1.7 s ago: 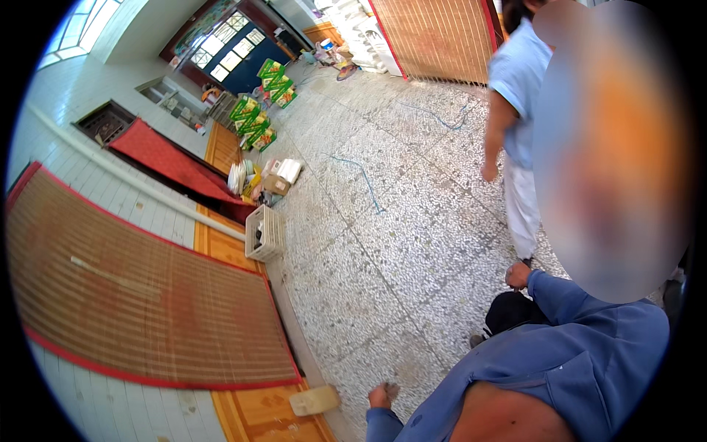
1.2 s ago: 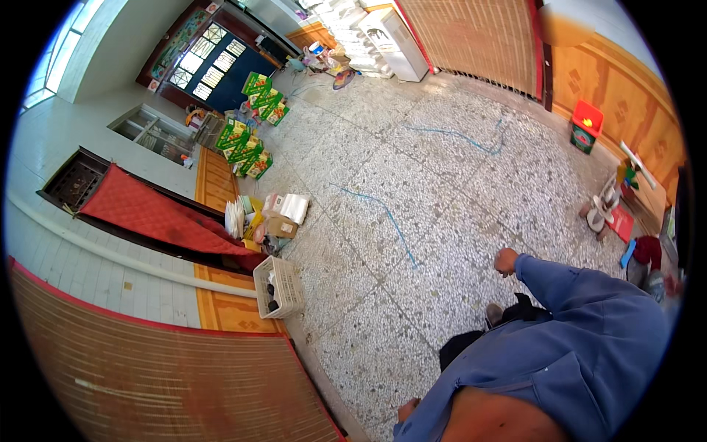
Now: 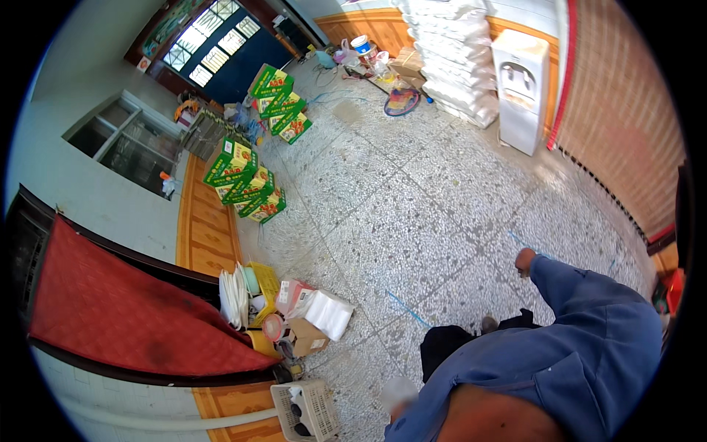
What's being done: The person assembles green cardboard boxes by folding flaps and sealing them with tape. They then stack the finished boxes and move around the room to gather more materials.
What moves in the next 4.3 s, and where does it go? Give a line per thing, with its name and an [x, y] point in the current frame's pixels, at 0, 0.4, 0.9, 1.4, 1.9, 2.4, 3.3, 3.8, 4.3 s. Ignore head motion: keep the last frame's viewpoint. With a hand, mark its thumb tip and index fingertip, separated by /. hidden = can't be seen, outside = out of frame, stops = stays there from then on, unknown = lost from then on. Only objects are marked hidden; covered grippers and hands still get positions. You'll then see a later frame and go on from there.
stack of nested green fruit boxes: [281, 104] [281, 104] [281, 104] [281, 104] [281, 104] [275, 102] [283, 103] [299, 96] [298, 94]
left hand: [410, 388]/[414, 389] [362, 309]/[362, 312] [290, 232]/[298, 234] [296, 206]/[299, 210] [254, 142]/[257, 143] [242, 133]/[245, 134] [231, 143]/[234, 144] [229, 173]/[231, 173] [228, 155]/[231, 157]
right hand: [523, 278]/[524, 270] [487, 238]/[490, 231] [411, 183]/[414, 180] [345, 129]/[347, 126] [321, 115]/[324, 114] [247, 94]/[247, 93] [258, 96]/[260, 93] [277, 82]/[278, 79] [276, 76]/[278, 76]

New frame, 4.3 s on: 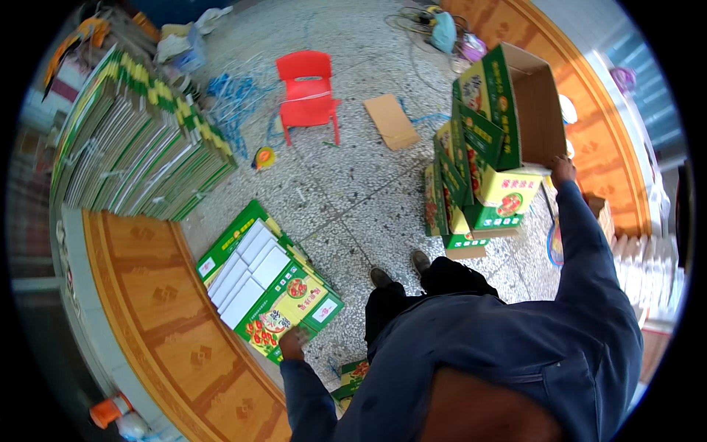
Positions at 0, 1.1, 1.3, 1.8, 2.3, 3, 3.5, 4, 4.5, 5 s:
stack of nested green fruit boxes: [486, 160] [471, 195] [468, 201] stops
green fruit box with white flaps: [278, 304] [278, 304] [278, 304] [278, 304] [283, 302] [289, 298] [288, 305] [288, 307] [292, 315] [312, 320]
left hand: [293, 327]/[298, 326] [357, 294]/[360, 287] [350, 257]/[350, 250] [337, 175]/[336, 170] [363, 188]/[362, 187] [358, 183]/[359, 186] stops
right hand: [558, 167]/[553, 162] [260, 190]/[256, 190] [262, 197]/[262, 195] [267, 237]/[269, 234] [274, 265]/[273, 262] [279, 261]/[280, 260] [288, 266]/[287, 265] [283, 266]/[284, 267] [282, 274]/[283, 276] [298, 288]/[299, 287]

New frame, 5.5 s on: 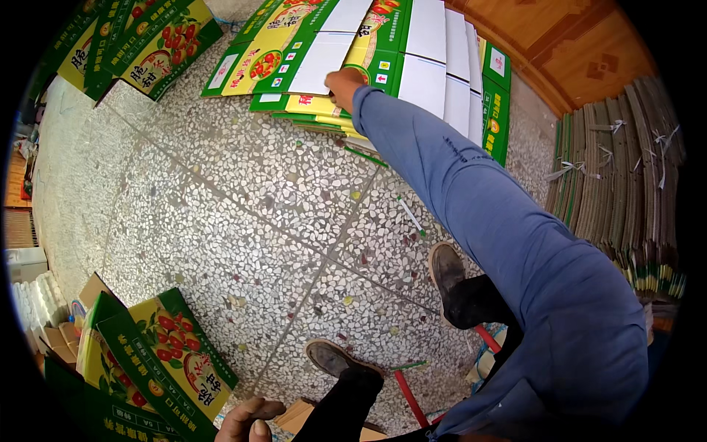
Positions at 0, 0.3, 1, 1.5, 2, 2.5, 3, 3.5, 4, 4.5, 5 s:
green fruit box with white flaps: [287, 46] [281, 51] [283, 49] [280, 48] [291, 70] [355, 281] outside [273, 388] [354, 398] [373, 430] [315, 364]
right hand: [327, 82]/[330, 84] [317, 86]/[324, 87] [318, 101]/[320, 83] [317, 70]/[319, 71] [338, 109]/[341, 102] [486, 264]/[486, 244] outside [358, 388]/[358, 369] [418, 240]/[418, 224] [402, 268]/[395, 247] [402, 267]/[399, 252]

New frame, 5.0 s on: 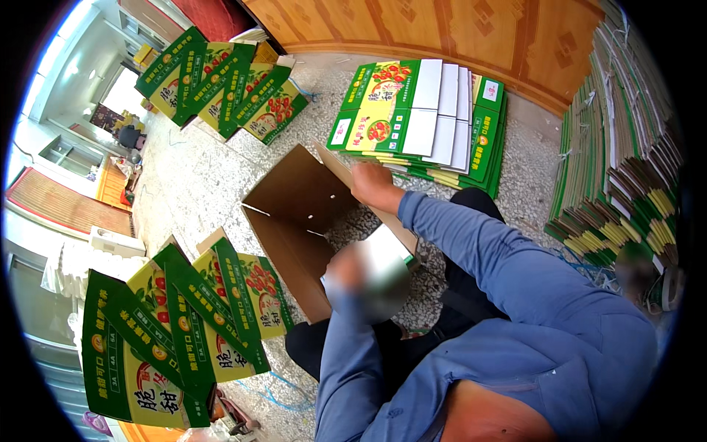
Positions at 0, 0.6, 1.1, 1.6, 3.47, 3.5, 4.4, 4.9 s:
green fruit box with white flaps: [329, 232] [330, 232] [322, 243] [346, 233] [351, 236] [349, 240] [337, 237] [337, 237]
blue and orange tape dispenser with yellow tape: hidden hidden hidden hidden [360, 177] [346, 179] [312, 213] [314, 209]
left hand: [360, 245]/[351, 254] [324, 207]/[316, 203] [233, 203]/[236, 200] [308, 193]/[293, 188] [311, 196]/[296, 188] [313, 195]/[298, 186] [284, 222]/[307, 223] [300, 222]/[307, 220]
right hand: [359, 183]/[361, 181] [360, 187]/[360, 184] [327, 223]/[330, 200] [340, 221]/[343, 197] [375, 169]/[362, 152] [361, 169]/[345, 153] [327, 215]/[301, 200] [329, 209]/[303, 195]

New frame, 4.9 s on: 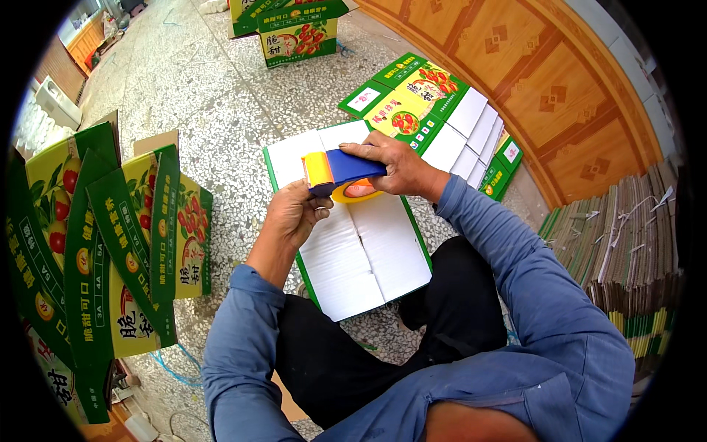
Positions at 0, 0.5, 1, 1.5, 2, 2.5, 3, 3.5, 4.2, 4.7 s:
green fruit box with white flaps: [348, 221] [348, 221] [348, 221] [353, 214] [365, 209] [356, 213] [337, 207] [344, 215] [366, 228] [366, 228]
blue and orange tape dispenser with yellow tape: [346, 173] [332, 181] [306, 207] [311, 203] [386, 174] [399, 194] [472, 199] [458, 193] [383, 205] [369, 212]
left hand: [314, 179]/[323, 181] [278, 187]/[280, 195] [254, 247]/[256, 254] [261, 185]/[257, 191] [328, 150]/[308, 130] [318, 153]/[299, 131] [283, 148]/[254, 147] [266, 201]/[240, 219] [317, 186]/[348, 207] [311, 199]/[313, 215]
right hand: [363, 184]/[344, 148] [363, 183]/[326, 157] [333, 197]/[299, 194] [337, 201]/[306, 196] [404, 180]/[381, 167] [409, 199]/[399, 190] [480, 209]/[487, 177] [463, 204]/[468, 169] [398, 222]/[391, 183] [395, 225]/[373, 193]

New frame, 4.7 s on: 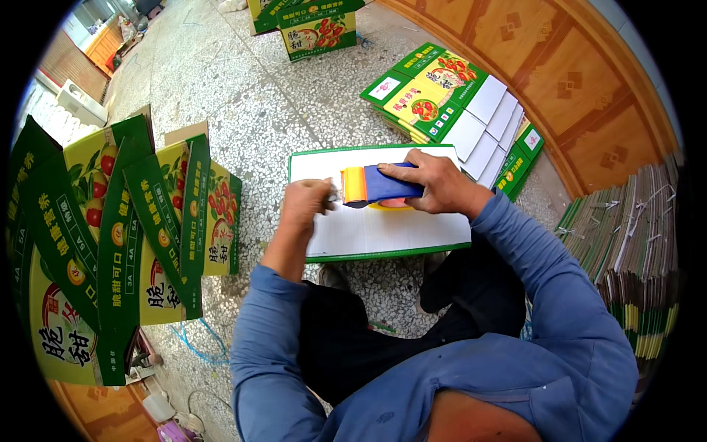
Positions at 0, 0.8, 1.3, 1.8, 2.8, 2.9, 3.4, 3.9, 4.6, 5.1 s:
green fruit box with white flaps: [379, 204] [376, 211] [371, 204] [368, 203] [356, 210] [370, 203] [364, 247] [353, 182] [332, 173] [339, 173]
blue and orange tape dispenser with yellow tape: [381, 187] [357, 192] [366, 189] [503, 188] hidden hidden hidden hidden hidden hidden
brown cardboard sheet: [302, 364] [302, 364] [302, 364] hidden hidden hidden hidden hidden hidden [275, 364]
left hand: [329, 177]/[332, 191] [297, 220]/[302, 227] [283, 174]/[286, 187] [284, 176]/[273, 191] [271, 187]/[271, 203] [288, 179]/[276, 196] [268, 230]/[270, 245] [233, 212]/[262, 202] [234, 258]/[235, 254] [315, 383]/[308, 391]
right hand: [406, 199]/[383, 169] [382, 195]/[354, 179] [383, 195]/[359, 184] [516, 198]/[503, 183] [469, 256]/[472, 257] [478, 253]/[484, 250] [438, 186]/[439, 196] [429, 162]/[418, 160] [405, 170]/[411, 175] [416, 163]/[418, 169]

